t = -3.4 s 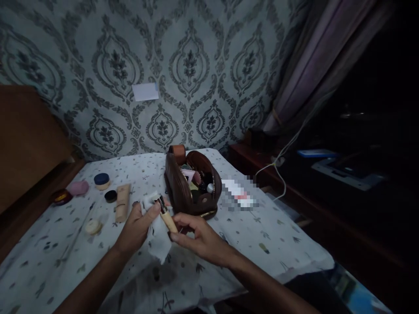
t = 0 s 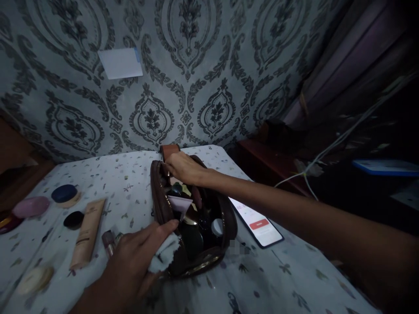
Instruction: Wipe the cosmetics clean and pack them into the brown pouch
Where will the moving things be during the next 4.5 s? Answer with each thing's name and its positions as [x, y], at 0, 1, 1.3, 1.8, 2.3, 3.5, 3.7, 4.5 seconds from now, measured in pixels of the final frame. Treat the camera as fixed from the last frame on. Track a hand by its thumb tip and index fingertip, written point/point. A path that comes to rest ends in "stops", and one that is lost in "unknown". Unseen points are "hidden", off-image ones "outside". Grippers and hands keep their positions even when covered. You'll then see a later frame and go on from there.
white wipe: [165, 253] [153, 264] [116, 266] [48, 262] [28, 204] outside outside [94, 310]
cream jar with blue lid: [65, 196] [65, 196] [65, 196] [65, 196] [64, 196] [110, 284] [113, 278] hidden
left hand: [156, 252]/[179, 220] [153, 260]/[168, 227] [115, 273]/[129, 249] [51, 267]/[65, 257] [39, 200]/[43, 201] outside/[78, 288] outside [85, 313]/[101, 283]
right hand: [167, 166]/[169, 173] [173, 168]/[162, 171] [171, 184]/[163, 181] outside [73, 294]/[71, 290] outside/[89, 265] outside/[93, 263] outside/[89, 285]

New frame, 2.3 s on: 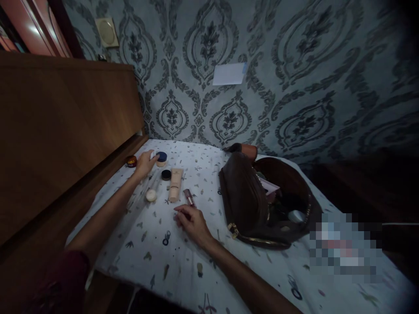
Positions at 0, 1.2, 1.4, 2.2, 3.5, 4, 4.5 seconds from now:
white wipe: [153, 155] [183, 222] [179, 232] [196, 224] [174, 225] [175, 237] [185, 233]
cream jar with blue lid: [161, 159] [190, 222] [187, 221] hidden [186, 222] stops
left hand: [159, 155]/[157, 157] [189, 239]/[190, 208] [173, 242]/[181, 218] [194, 222]/[198, 214] [186, 235]/[177, 225] [182, 237]/[176, 235] [182, 233]/[188, 216]
right hand: [176, 213]/[172, 211] [178, 235]/[187, 202] [180, 236]/[187, 202] [182, 230]/[183, 214] [181, 237]/[184, 215] [183, 234]/[187, 210] [184, 236]/[182, 220]

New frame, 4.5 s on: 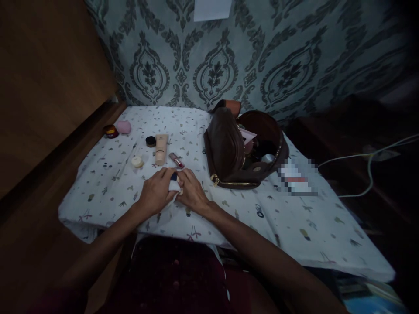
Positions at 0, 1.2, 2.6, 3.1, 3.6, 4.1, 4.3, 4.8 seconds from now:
white wipe: [174, 187] [164, 170] [173, 182] [173, 178] [173, 182] [176, 186] [173, 181] [175, 187]
cream jar with blue lid: [175, 178] [178, 175] [182, 185] [177, 188] [179, 186] [181, 185] [178, 188] [184, 190]
left hand: [172, 187]/[175, 173] [167, 161]/[168, 168] [171, 181]/[177, 167] [174, 169]/[177, 176] [166, 190]/[175, 178] [166, 193]/[178, 182] [167, 185]/[177, 176] [170, 194]/[178, 182]
right hand: [174, 190]/[171, 177] [179, 170]/[171, 159] [176, 196]/[176, 174] [176, 199]/[175, 176] [177, 194]/[177, 175] [177, 195]/[177, 175] [177, 198]/[175, 175] [173, 200]/[180, 180]

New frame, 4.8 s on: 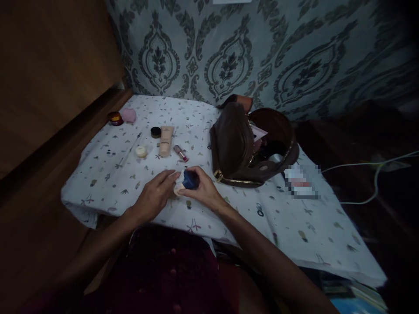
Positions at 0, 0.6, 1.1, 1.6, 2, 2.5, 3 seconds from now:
white wipe: [179, 179] [179, 178] [179, 175] [181, 178] [179, 174] [174, 188] [178, 187]
cream jar with blue lid: [187, 182] [187, 182] [186, 183] [189, 181] [184, 184] [187, 175] [192, 169]
left hand: [174, 185]/[183, 174] [175, 182]/[185, 174] [175, 177]/[185, 170] [177, 181]/[184, 172] [177, 175]/[185, 171] [177, 172]/[183, 169] [183, 177]/[187, 178]
right hand: [176, 192]/[184, 173] [181, 191]/[182, 171] [179, 191]/[182, 170] [181, 188]/[183, 167] [183, 193]/[181, 170] [192, 177]/[187, 163] [186, 177]/[195, 161]

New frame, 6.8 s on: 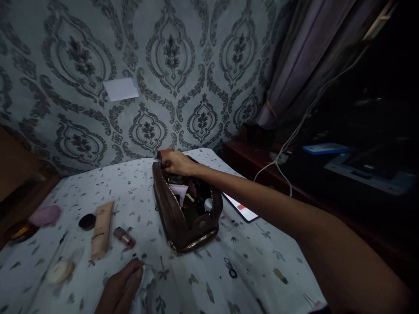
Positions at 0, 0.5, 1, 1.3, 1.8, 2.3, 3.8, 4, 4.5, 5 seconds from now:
white wipe: hidden [142, 295] [137, 313] outside [92, 297] [21, 251] outside outside [97, 313] [108, 291]
pink cosmetic jar: [45, 215] [45, 215] [45, 215] [45, 215] [45, 215] [46, 214] [106, 293] [105, 308] [116, 307] [121, 301]
right hand: [165, 172]/[165, 171] [176, 173]/[172, 169] [175, 160]/[178, 167] [177, 179]/[197, 198] [116, 278]/[133, 291] [111, 290]/[120, 298] outside/[100, 276] [108, 306]/[97, 281] outside/[101, 270] outside/[106, 258]

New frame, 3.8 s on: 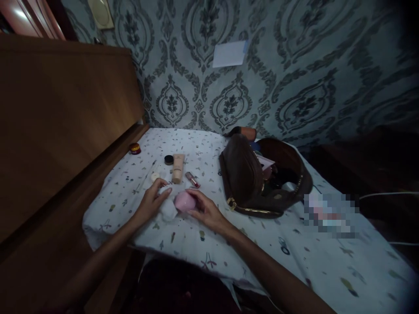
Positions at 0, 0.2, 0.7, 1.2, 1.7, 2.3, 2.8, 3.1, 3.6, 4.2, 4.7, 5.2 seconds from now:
white wipe: [168, 208] [175, 198] [183, 207] [188, 202] [177, 204] [181, 201] [175, 199] [185, 195] [193, 207] [171, 198] [178, 204] [185, 199]
pink cosmetic jar: [185, 202] [182, 209] [188, 213] [191, 212] [185, 209] [192, 204] [188, 203] [190, 205] [196, 201] [188, 202] [191, 200] [193, 199]
left hand: [170, 188]/[169, 187] [177, 192]/[179, 188] [181, 212]/[185, 198] [188, 204]/[185, 202] [179, 199]/[175, 205] [185, 210]/[180, 201] [178, 200]/[181, 196] [183, 197]/[189, 191] [190, 208]/[199, 208] [171, 208]/[179, 208] [178, 204]/[180, 204] [187, 205]/[187, 190]
right hand: [186, 210]/[185, 191] [188, 208]/[183, 193] [184, 223]/[184, 189] [180, 223]/[188, 184] [180, 223]/[187, 184] [184, 212]/[190, 185] [184, 213]/[191, 183] [186, 213]/[193, 180] [186, 213]/[194, 180] [183, 215]/[186, 192] [182, 209]/[190, 194] [188, 209]/[189, 191]

